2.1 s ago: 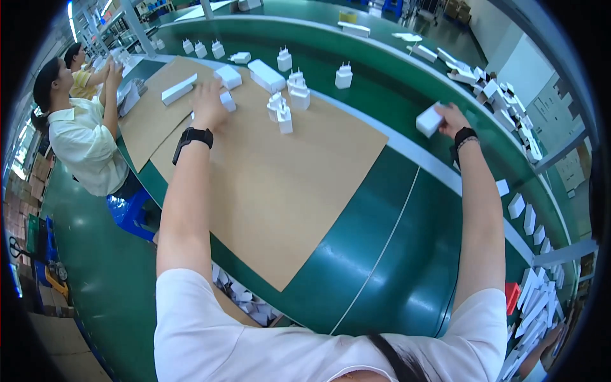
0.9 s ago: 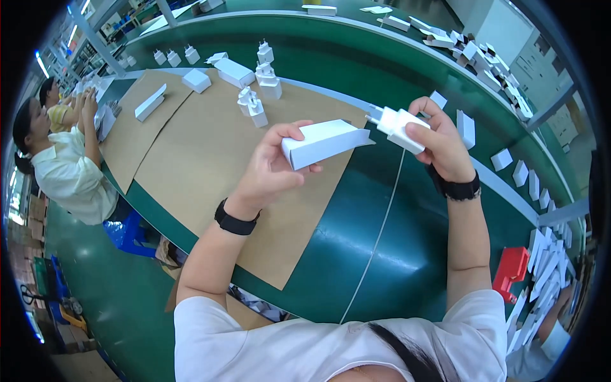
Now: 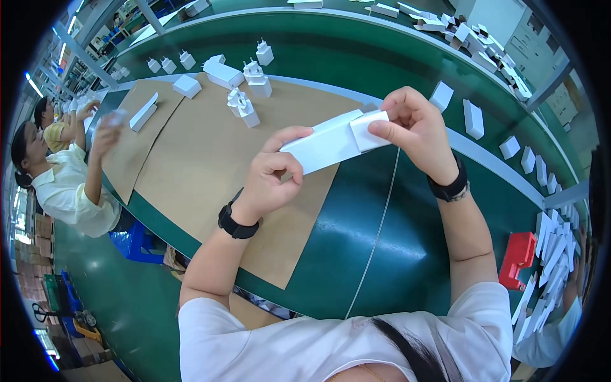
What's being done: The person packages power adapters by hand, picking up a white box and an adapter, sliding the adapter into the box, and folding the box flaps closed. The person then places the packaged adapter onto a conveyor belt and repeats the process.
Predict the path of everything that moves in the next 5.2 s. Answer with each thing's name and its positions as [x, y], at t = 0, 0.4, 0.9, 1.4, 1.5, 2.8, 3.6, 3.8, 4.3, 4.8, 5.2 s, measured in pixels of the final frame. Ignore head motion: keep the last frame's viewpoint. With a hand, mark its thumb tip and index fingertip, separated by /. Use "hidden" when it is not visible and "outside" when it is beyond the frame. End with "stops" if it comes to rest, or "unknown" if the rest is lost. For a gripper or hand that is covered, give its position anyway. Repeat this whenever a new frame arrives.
white cardboard box: [323, 146] [321, 138] [369, 84] [447, 94] [458, 97] stops
white cardboard box: hidden [137, 137] [137, 137] [137, 137] [139, 132] [320, 148] [331, 154] [330, 153] [334, 136] [409, 79] [409, 79]
white cardboard box: hidden hidden hidden hidden hidden hidden hidden hidden hidden [145, 145] [161, 160]
white power adapter: [370, 131] [359, 116] hidden hidden hidden hidden hidden hidden hidden hidden hidden
white power adapter: [264, 53] [264, 53] [264, 53] [264, 53] [264, 53] [387, 148] [381, 139] [383, 136] hidden hidden hidden
left hand: [299, 178]/[294, 185] [303, 175]/[299, 185] [290, 159]/[293, 155] [143, 133]/[137, 115] [146, 131]/[142, 118] [295, 153]/[296, 125] [312, 149]/[322, 139] [309, 148]/[320, 138] [314, 151]/[313, 133] [241, 146]/[229, 132] [177, 156]/[157, 144]
right hand: [372, 126]/[383, 113] [384, 103]/[378, 89] [383, 70]/[383, 59] [342, 56]/[347, 31] [306, 61]/[314, 30] [399, 165]/[396, 135] [386, 164]/[389, 125] [388, 159]/[387, 131] [373, 146]/[405, 81] [385, 53]/[403, 34] [253, 120]/[262, 97]

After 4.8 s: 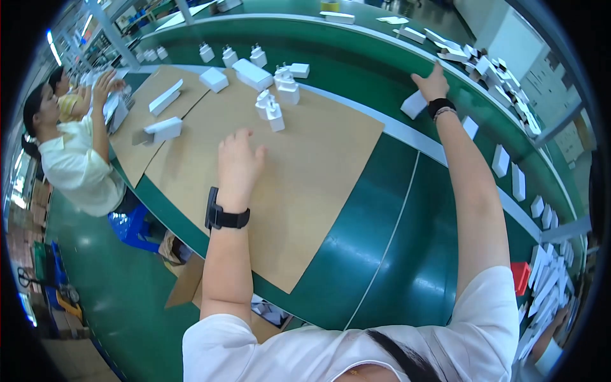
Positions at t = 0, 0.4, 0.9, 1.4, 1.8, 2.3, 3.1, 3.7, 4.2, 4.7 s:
white cardboard box: [162, 130] [176, 149] [268, 120] [302, 135] [324, 146] [346, 156] [354, 164] [343, 145] [395, 86] [419, 98]
white power adapter: [275, 117] [280, 108] [393, 146] [348, 153] [337, 157] [394, 140] [379, 141] [345, 140] hidden hidden
white power adapter: [299, 70] [299, 70] [299, 70] [299, 70] [299, 70] [299, 70] [299, 70] [299, 70] [299, 70] [341, 78]
left hand: [261, 149]/[250, 133] [191, 148]/[173, 132] [280, 134]/[251, 100] [318, 170]/[310, 133] [314, 151]/[305, 129] [341, 180]/[338, 139] [346, 188]/[346, 150] [344, 173]/[334, 137] [257, 122]/[239, 104] [209, 127]/[197, 112]
right hand: [411, 79]/[430, 63] [276, 125]/[286, 104] [396, 159]/[375, 135] [335, 181]/[328, 149] [324, 181]/[320, 145] [402, 152]/[388, 127] [386, 151]/[376, 137] [374, 147]/[370, 103] [407, 76]/[408, 75] [350, 90]/[351, 73]

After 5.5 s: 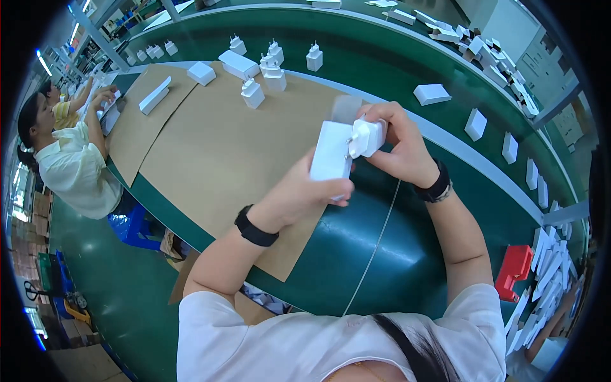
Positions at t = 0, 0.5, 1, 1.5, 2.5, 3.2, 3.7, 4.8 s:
white cardboard box: [331, 156] [337, 154] [332, 137] [332, 144] hidden hidden hidden hidden
bunch of white cardboard boxes: hidden hidden hidden hidden [544, 253] [542, 245] [544, 242] [569, 244]
white power adapter: [368, 137] [351, 128] [334, 109] hidden hidden hidden hidden hidden
left hand: [331, 168]/[342, 141] [325, 176]/[321, 138] [329, 172]/[317, 135] [342, 176]/[315, 123] [465, 195]/[462, 162] [544, 228]/[535, 224] [554, 227]/[548, 225] [589, 218]/[583, 223]
right hand: [366, 153]/[367, 115] [387, 133]/[362, 120] [375, 139]/[364, 82] [344, 130]/[354, 90] [564, 280]/[569, 273] [551, 241]/[560, 237] [557, 237]/[554, 235] [579, 226]/[575, 210]

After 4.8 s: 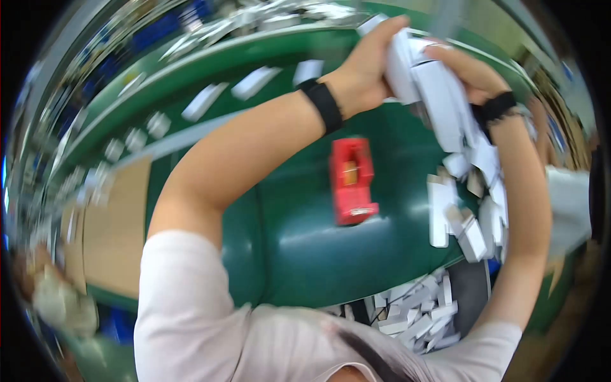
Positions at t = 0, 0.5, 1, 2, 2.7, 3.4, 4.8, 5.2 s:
white cardboard box: hidden hidden [127, 204] [103, 183] [109, 210] [102, 214] [91, 196] [86, 201]
bunch of white cardboard boxes: [425, 81] [127, 205] [119, 219] stops
white power adapter: [158, 124] [158, 124] [158, 124] [185, 93] [167, 155] [156, 165] hidden hidden
left hand: [399, 18]/[419, 38] [93, 246]/[97, 220] [146, 267]/[160, 276] [113, 181]/[115, 176] [112, 200]/[136, 179] [96, 192]/[137, 177] [117, 185]/[112, 166] [120, 188]/[114, 170]
right hand: [425, 49]/[411, 45] [108, 216]/[96, 205] [150, 101]/[147, 85] [149, 125]/[146, 106] [138, 161]/[107, 174] [108, 180]/[105, 165] [120, 180]/[120, 159] [119, 181]/[117, 168]

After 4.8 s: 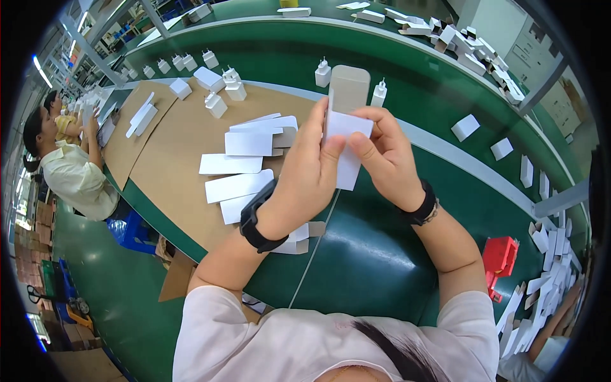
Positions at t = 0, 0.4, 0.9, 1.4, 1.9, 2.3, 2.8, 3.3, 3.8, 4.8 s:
white cardboard box: [346, 143] [329, 144] [335, 141] [326, 135] [336, 136] [334, 145] [436, 109] [474, 163] stops
white cardboard box: [292, 242] [292, 242] [292, 242] [292, 242] [292, 242] [292, 242] [292, 242] [304, 196] [364, 204] [341, 171]
white power adapter: [379, 94] [379, 94] [379, 94] [379, 94] [379, 94] [379, 94] [379, 94] [424, 113] [426, 99] [388, 157]
left hand: [341, 137]/[329, 100] [336, 141]/[337, 111] [339, 145]/[336, 114] [332, 138]/[333, 108] [334, 139]/[333, 107] [326, 137]/[329, 112] [311, 215]/[315, 168] [311, 205]/[307, 188] [345, 226]/[353, 183] [344, 187]/[327, 151]
right hand: [356, 137]/[355, 105] [350, 135]/[352, 115] [365, 117]/[354, 108] [354, 132]/[343, 111] [375, 125]/[350, 112] [357, 141]/[343, 120] [455, 101]/[454, 96] [421, 120]/[433, 105] [420, 94]/[421, 84] [394, 170]/[395, 135]

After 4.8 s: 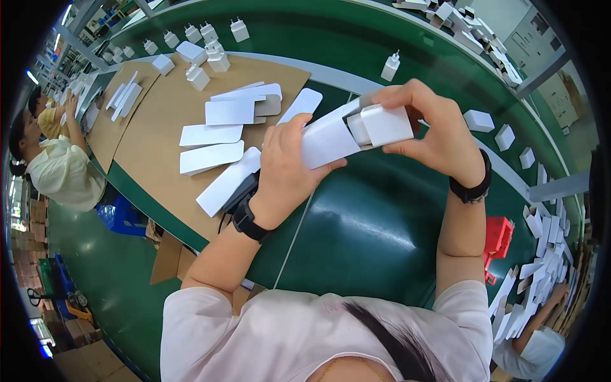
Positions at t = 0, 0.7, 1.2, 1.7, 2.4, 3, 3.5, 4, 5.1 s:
white cardboard box: [330, 139] [304, 129] [316, 130] [304, 129] [314, 148] [308, 148] [303, 151] [336, 108] [418, 69]
white cardboard box: [227, 182] [227, 182] [227, 182] [227, 182] [227, 182] [227, 182] [227, 182] [227, 182] [336, 136]
white power adapter: [384, 124] [330, 88] [341, 96] [310, 114] hidden hidden hidden hidden hidden
white power adapter: [390, 67] [390, 67] [390, 67] [390, 67] [390, 67] [390, 67] [390, 67] [390, 67] [409, 103]
left hand: [334, 158]/[315, 118] [333, 150]/[292, 113] [327, 148]/[290, 115] [328, 151]/[288, 107] [327, 165]/[300, 124] [318, 165]/[294, 124] [318, 166]/[296, 123] [309, 173]/[273, 118] [346, 154]/[354, 111]
right hand: [390, 140]/[391, 101] [365, 132]/[362, 73] [361, 113]/[366, 93] [348, 126]/[346, 91] [331, 134]/[318, 120] [332, 141]/[313, 122] [318, 154]/[304, 128] [355, 96]/[357, 68] [394, 127]/[404, 84]

